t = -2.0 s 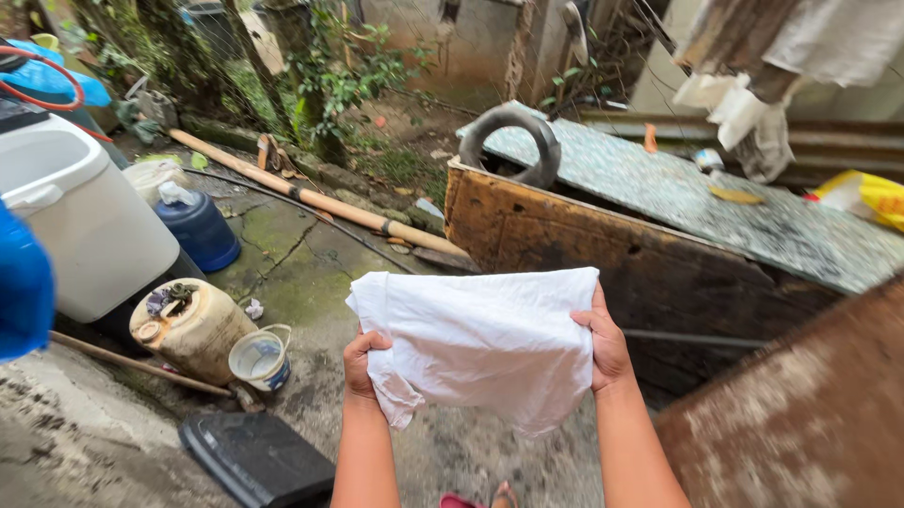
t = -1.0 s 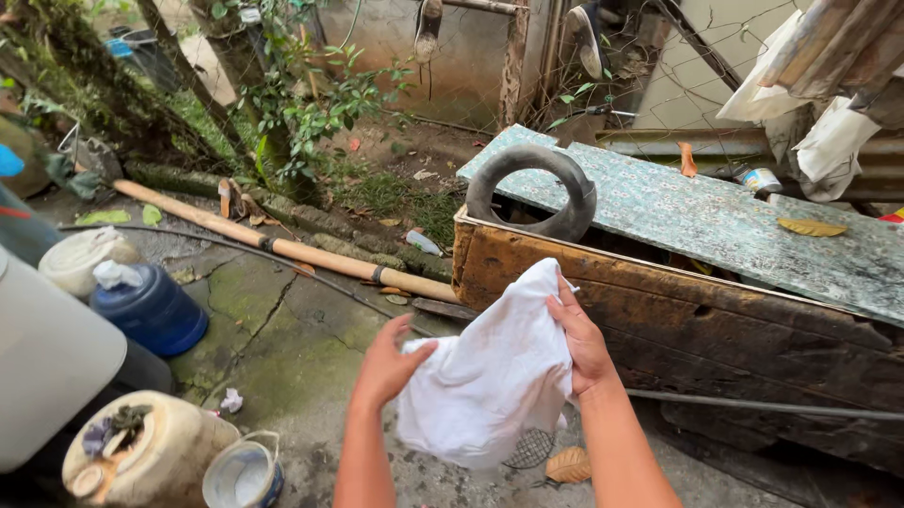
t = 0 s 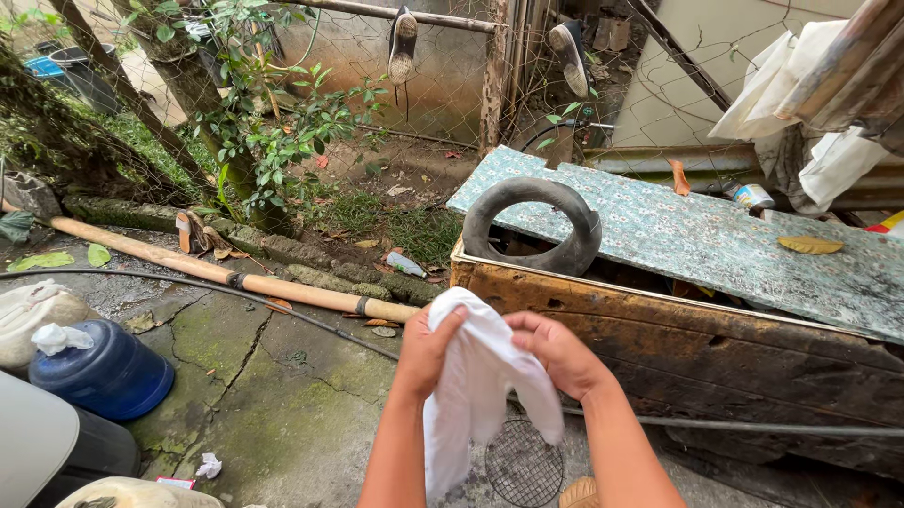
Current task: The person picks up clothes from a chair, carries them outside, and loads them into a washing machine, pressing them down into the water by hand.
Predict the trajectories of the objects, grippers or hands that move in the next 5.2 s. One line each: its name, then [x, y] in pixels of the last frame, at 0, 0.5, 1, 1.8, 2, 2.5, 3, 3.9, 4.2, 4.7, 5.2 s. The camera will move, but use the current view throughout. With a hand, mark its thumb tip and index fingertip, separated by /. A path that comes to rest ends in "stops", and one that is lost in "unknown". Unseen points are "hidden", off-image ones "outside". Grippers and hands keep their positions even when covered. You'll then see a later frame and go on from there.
white shirt: [473, 378] [486, 337] [469, 355] [420, 280] [428, 315] [401, 340] [299, 294] [27, 289] outside outside outside
left hand: [463, 311]/[471, 305] [444, 302]/[457, 289] [453, 303]/[455, 296] [439, 263]/[431, 232] [431, 277]/[412, 242] [392, 280]/[357, 241] [263, 262]/[225, 223] outside outside outside outside
right hand: [513, 339]/[501, 330] [548, 286]/[542, 290] [518, 270]/[514, 273] [444, 305]/[440, 284] [466, 290]/[462, 272] [430, 295]/[441, 279] [393, 290]/[392, 286] [125, 299]/[111, 296] outside outside outside

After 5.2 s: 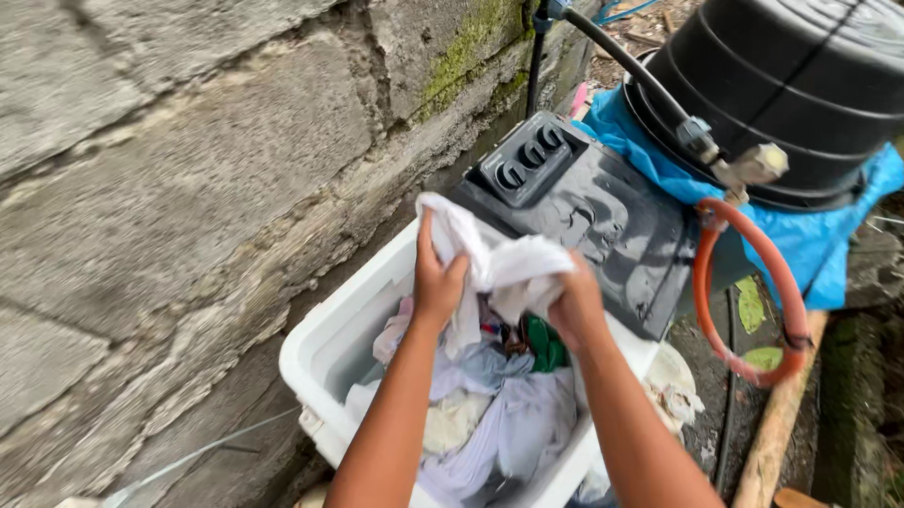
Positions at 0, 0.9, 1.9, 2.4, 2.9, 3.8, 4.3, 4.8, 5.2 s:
white shirt: [492, 268] [456, 195] [452, 207] [455, 196] [456, 204] hidden hidden hidden hidden
left hand: [463, 257]/[428, 210] [453, 221]/[450, 197] [443, 221]/[443, 195] [447, 222]/[438, 202] [439, 236]/[407, 215] outside outside outside unknown
right hand: [556, 264]/[548, 253] [458, 229]/[467, 209] [471, 250]/[479, 255] [466, 235]/[474, 227] [433, 229]/[437, 223] outside outside outside unknown

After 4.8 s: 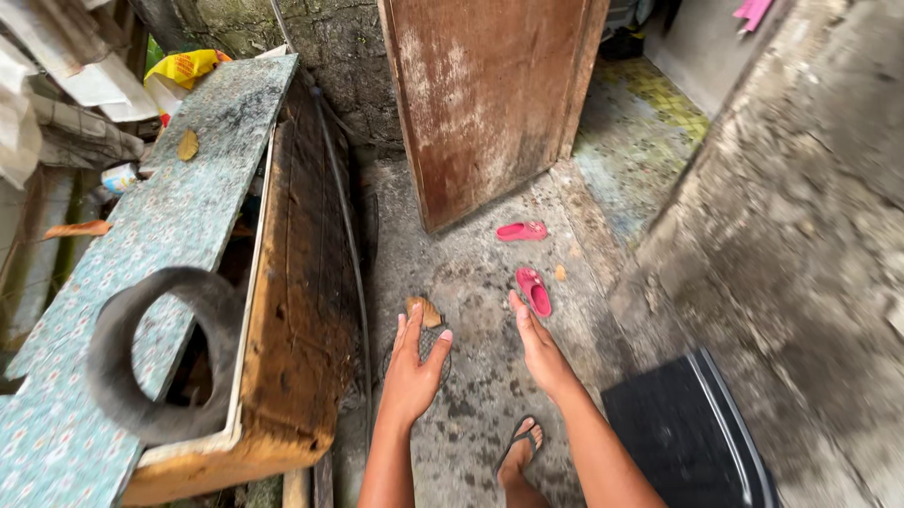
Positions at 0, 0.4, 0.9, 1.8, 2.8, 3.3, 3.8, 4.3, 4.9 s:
left hand: [447, 335]/[415, 306] [496, 205]/[462, 183] [541, 122]/[515, 104] [641, 39]/[638, 28] outside outside outside outside outside
right hand: [525, 307]/[512, 293] [533, 199]/[535, 182] [569, 123]/[572, 117] [676, 37]/[685, 46] outside outside outside outside outside

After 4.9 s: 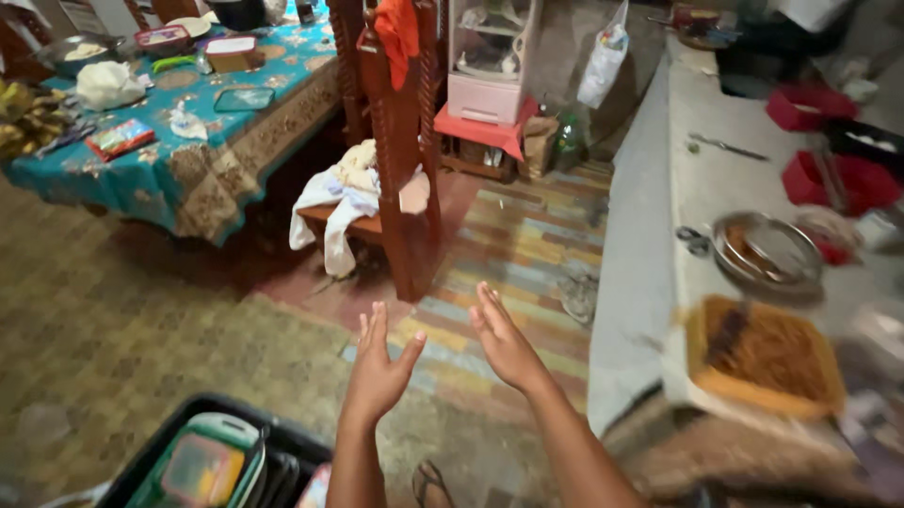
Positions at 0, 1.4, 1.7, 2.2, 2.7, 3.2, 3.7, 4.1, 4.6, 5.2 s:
cream shirt with black label: [359, 165] [359, 165] [359, 165] [359, 165] [359, 165] [380, 143] [379, 145] [385, 115] [350, 54] [300, 14]
left hand: [423, 340]/[381, 306] [309, 142]/[286, 133] [300, 125]/[283, 116] [307, 83]/[304, 78] [329, 98]/[329, 96] [354, 120]/[353, 115] [357, 122]/[352, 120] [371, 120]/[366, 108] [338, 20]/[346, 27] outside
right hand: [475, 314]/[482, 287] [340, 147]/[349, 142] [342, 126]/[355, 125] [357, 99]/[371, 107] [380, 115]/[390, 116] [376, 149]/[386, 146] [398, 139]/[399, 137] [406, 66]/[411, 57] [393, 10]/[395, 4] [306, 10]/[315, 10]

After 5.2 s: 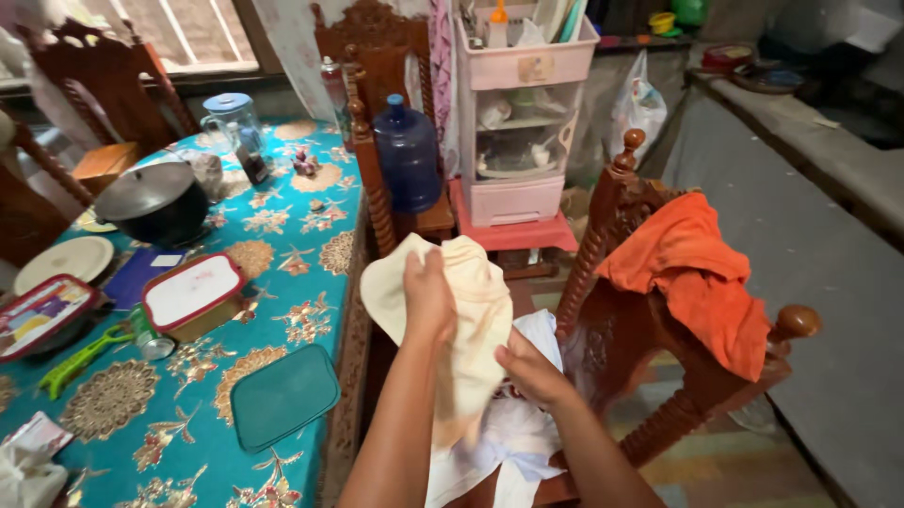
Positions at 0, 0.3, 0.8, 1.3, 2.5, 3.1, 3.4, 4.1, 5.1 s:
cream shirt with black label: [455, 325] [488, 314] [547, 365] [487, 323] [432, 330] [513, 378] [501, 363] [528, 362] [466, 372]
left hand: [430, 251]/[423, 245] [440, 275]/[448, 267] [504, 369]/[501, 371] [382, 290]/[407, 285] [375, 277]/[377, 281] [462, 305]/[398, 307] [482, 317]/[485, 314] [436, 310]/[464, 305] [405, 309]/[450, 290]
right hand: [503, 342]/[480, 310] [518, 287]/[499, 280] [622, 245]/[574, 238] [575, 255]/[537, 263] [516, 329]/[507, 324] [514, 351]/[504, 357] [520, 342]/[508, 346] [542, 317]/[528, 316] [508, 300]/[479, 299]

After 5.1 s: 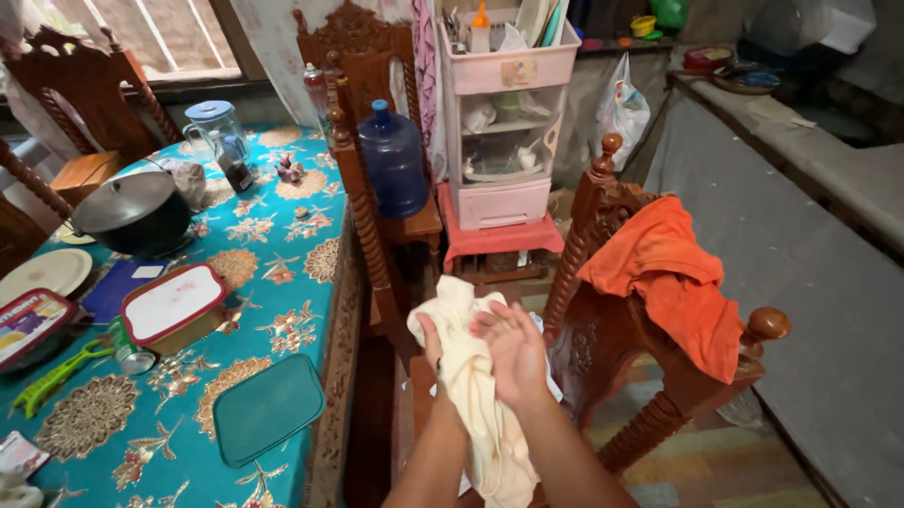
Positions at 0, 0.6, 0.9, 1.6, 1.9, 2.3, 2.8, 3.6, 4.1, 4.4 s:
cream shirt with black label: [473, 381] [459, 348] [455, 390] [506, 339] [498, 350] [505, 400] [474, 377] [457, 371] [486, 383] [504, 368]
left hand: [415, 319]/[459, 300] [476, 329]/[475, 317] [445, 301]/[443, 313] [509, 352]/[487, 322] [496, 333]/[488, 311] [474, 341]/[460, 336] [409, 320]/[417, 331] [411, 285]/[456, 282] [489, 342]/[487, 311] [484, 342]/[472, 328]
right hand: [516, 309]/[487, 308] [481, 328]/[464, 326] [462, 349]/[453, 334] [523, 309]/[519, 274] [524, 311]/[527, 300] [563, 289]/[565, 306] [569, 275]/[559, 288] [470, 301]/[480, 259] [483, 291]/[477, 299] [537, 258]/[520, 264]

